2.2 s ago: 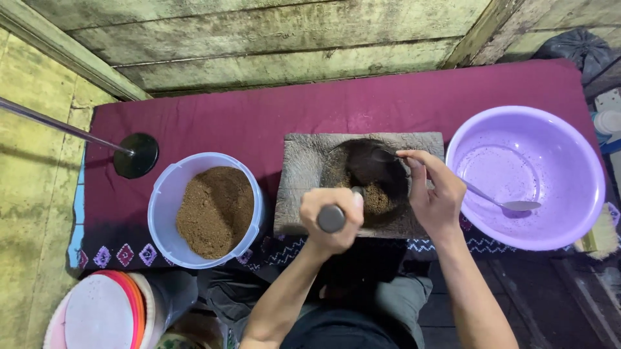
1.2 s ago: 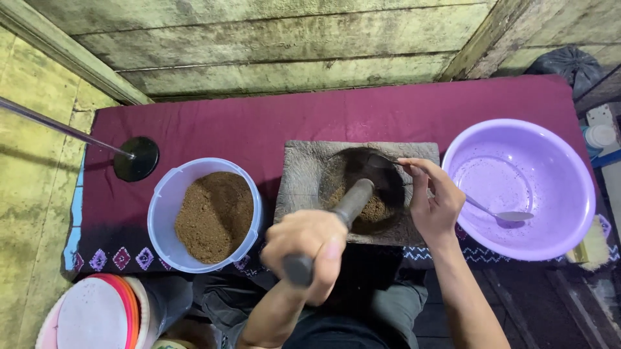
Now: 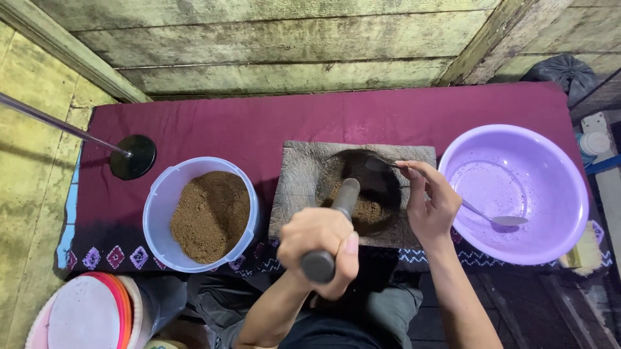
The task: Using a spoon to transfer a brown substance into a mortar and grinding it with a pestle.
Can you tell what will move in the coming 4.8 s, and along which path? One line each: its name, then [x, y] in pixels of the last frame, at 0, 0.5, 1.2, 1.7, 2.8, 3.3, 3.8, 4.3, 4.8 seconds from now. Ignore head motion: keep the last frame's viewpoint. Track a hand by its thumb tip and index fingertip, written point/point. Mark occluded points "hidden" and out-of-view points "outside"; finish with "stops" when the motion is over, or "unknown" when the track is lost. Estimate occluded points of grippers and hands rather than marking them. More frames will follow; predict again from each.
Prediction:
dark grey pestle: [338, 218] [336, 228] [340, 221] [341, 209] [327, 221] [324, 226] stops
metal spoon: [393, 165] [393, 165] [392, 167] [386, 181] [365, 197] [330, 205] [322, 195] [263, 182] [209, 180]
left hand: [357, 230]/[338, 251] [345, 241]/[328, 266] [368, 238]/[349, 262] [358, 206]/[346, 232] [316, 279]/[328, 243] [262, 209]/[309, 189] [247, 197]/[293, 172] [162, 239]/[198, 198] [111, 257]/[138, 208]
right hand: [411, 172]/[409, 162] [407, 174]/[403, 164] [409, 175]/[402, 165] [390, 178]/[386, 171] [365, 186]/[361, 185] [336, 197]/[328, 196] [327, 184]/[317, 184] [283, 150]/[280, 148] [217, 152]/[219, 150]

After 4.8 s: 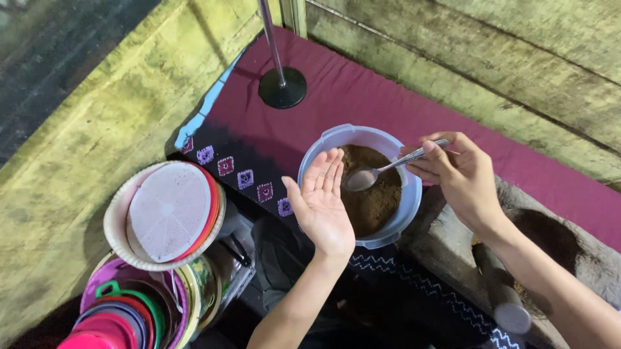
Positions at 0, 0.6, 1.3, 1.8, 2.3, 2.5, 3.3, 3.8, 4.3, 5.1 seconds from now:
metal spoon: [396, 164] [375, 180] [388, 183] [408, 173] [423, 163] [417, 166] [597, 180] outside [591, 276] [564, 278]
left hand: [282, 184]/[325, 152] [286, 174]/[330, 147] [286, 177]/[329, 151] [288, 178]/[325, 150] [299, 176]/[340, 154] [299, 177]/[340, 155] [440, 142]/[513, 133] [577, 182]/outside [547, 211]/[599, 265] [553, 312]/[531, 313]
right hand: [432, 144]/[427, 141] [385, 172]/[376, 167] [402, 161]/[392, 161] [435, 144]/[428, 145] [457, 129]/[445, 134] [451, 131]/[437, 137] outside outside [615, 290]/[610, 280] [569, 289]/[568, 273]

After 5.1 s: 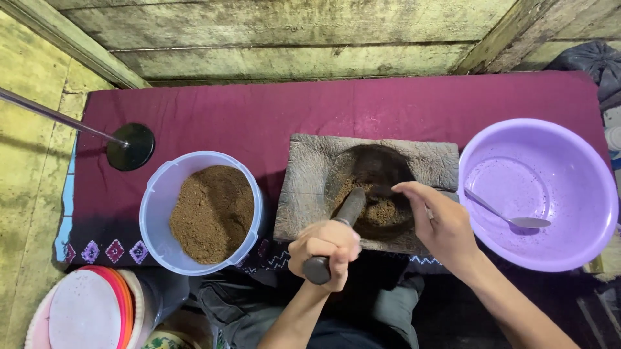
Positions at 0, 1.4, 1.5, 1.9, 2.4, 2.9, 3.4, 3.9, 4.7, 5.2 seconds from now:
dark grey pestle: [340, 227] [331, 228] [329, 229] [316, 235] [317, 240] [314, 233] [316, 237] [321, 236] [326, 229] [324, 230]
metal spoon: [398, 192] [365, 179] [359, 191] [366, 196] [373, 195] [369, 210] [375, 225] [413, 209] [385, 197] [374, 185]
left hand: [342, 251]/[341, 256] [343, 252]/[330, 273] [340, 256]/[327, 277] [319, 269]/[307, 291] [317, 277]/[304, 299] [313, 267]/[303, 288] [320, 270]/[305, 291] [327, 263]/[313, 282] [329, 251]/[315, 272] [327, 247]/[311, 267]
right hand: [406, 199]/[398, 186] [391, 191]/[369, 183] [383, 199]/[363, 189] [384, 205]/[366, 193] [379, 199]/[376, 185] [378, 221]/[374, 204] [394, 236]/[386, 218] [428, 214]/[415, 203] [409, 208]/[397, 192] [393, 199]/[383, 180]

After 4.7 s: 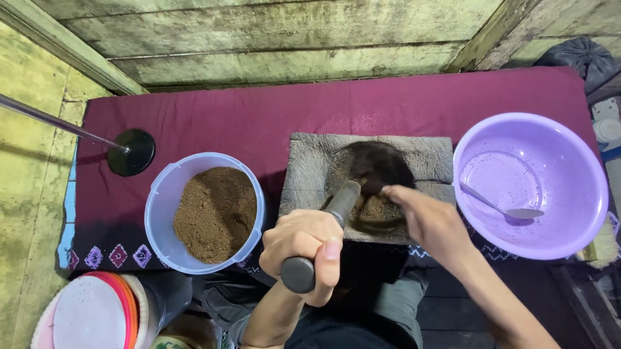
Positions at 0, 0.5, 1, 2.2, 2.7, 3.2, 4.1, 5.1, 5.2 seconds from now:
dark grey pestle: [329, 221] [328, 225] [347, 218] [345, 208] [343, 226] [343, 240] [354, 220] [360, 233] [363, 220]
metal spoon: [384, 191] [373, 181] [403, 167] [403, 171] [401, 170] [390, 184] [403, 174] stops
left hand: [334, 238]/[321, 259] [332, 235]/[316, 256] [347, 213]/[332, 234] [354, 211]/[338, 231] [337, 229]/[330, 242] [340, 280]/[326, 297] [367, 215]/[358, 240] [375, 267]/[356, 286] [381, 231]/[365, 254]
right hand: [408, 201]/[395, 186] [392, 193]/[382, 175] [421, 173]/[410, 165] [416, 175]/[408, 167] [420, 176]/[414, 166] [410, 186]/[398, 177] [418, 182]/[408, 178] [422, 179]/[412, 168] [423, 179]/[412, 168]

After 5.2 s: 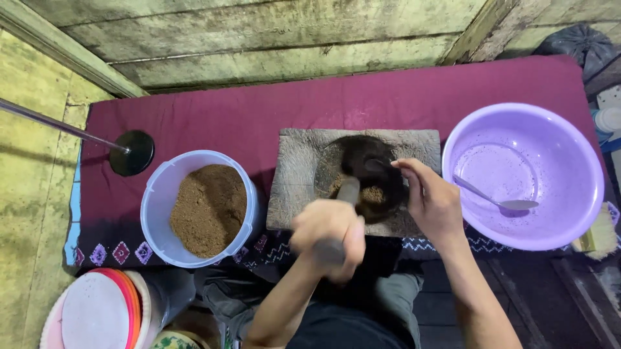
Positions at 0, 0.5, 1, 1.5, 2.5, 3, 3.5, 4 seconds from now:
dark grey pestle: [342, 211] [337, 216] [327, 235] [329, 219] [329, 214] [342, 215] [340, 206] [345, 207]
left hand: [359, 222]/[344, 244] [359, 237]/[342, 260] [365, 268]/[336, 288] [339, 239]/[331, 263] [333, 206]/[319, 225] [363, 218]/[352, 240] [361, 207]/[337, 232] [360, 211]/[351, 230]

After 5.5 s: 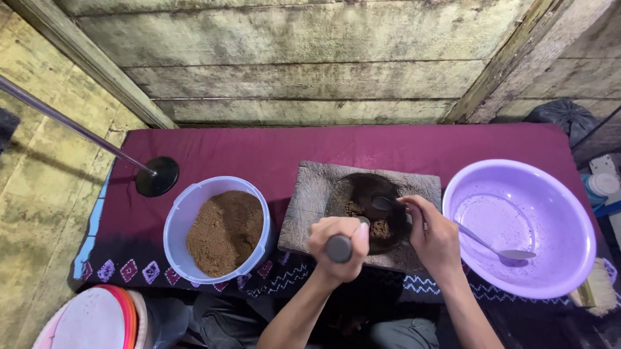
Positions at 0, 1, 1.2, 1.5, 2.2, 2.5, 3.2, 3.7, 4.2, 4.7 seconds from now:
dark grey pestle: [351, 234] [336, 212] [351, 227] [337, 243] [336, 239] [330, 227] [330, 221] [331, 225] [349, 241] [343, 232]
metal spoon: [399, 204] [392, 206] [394, 196] [381, 212] [380, 210] [379, 223] [384, 205] [388, 208] [395, 206] [402, 199]
left hand: [365, 227]/[356, 249] [344, 213]/[337, 232] [364, 243]/[359, 260] [336, 269]/[320, 288] [339, 245]/[325, 268] [334, 247]/[321, 266] [340, 231]/[336, 257] [339, 232]/[333, 260] [360, 244]/[347, 262] [349, 226]/[335, 242]
right hand: [412, 205]/[404, 198] [402, 215]/[394, 201] [408, 212]/[397, 195] [393, 223]/[382, 212] [393, 217]/[381, 208] [394, 227]/[382, 217] [396, 213]/[386, 207] [403, 211]/[394, 206] [409, 207]/[401, 201] [420, 203]/[411, 199]

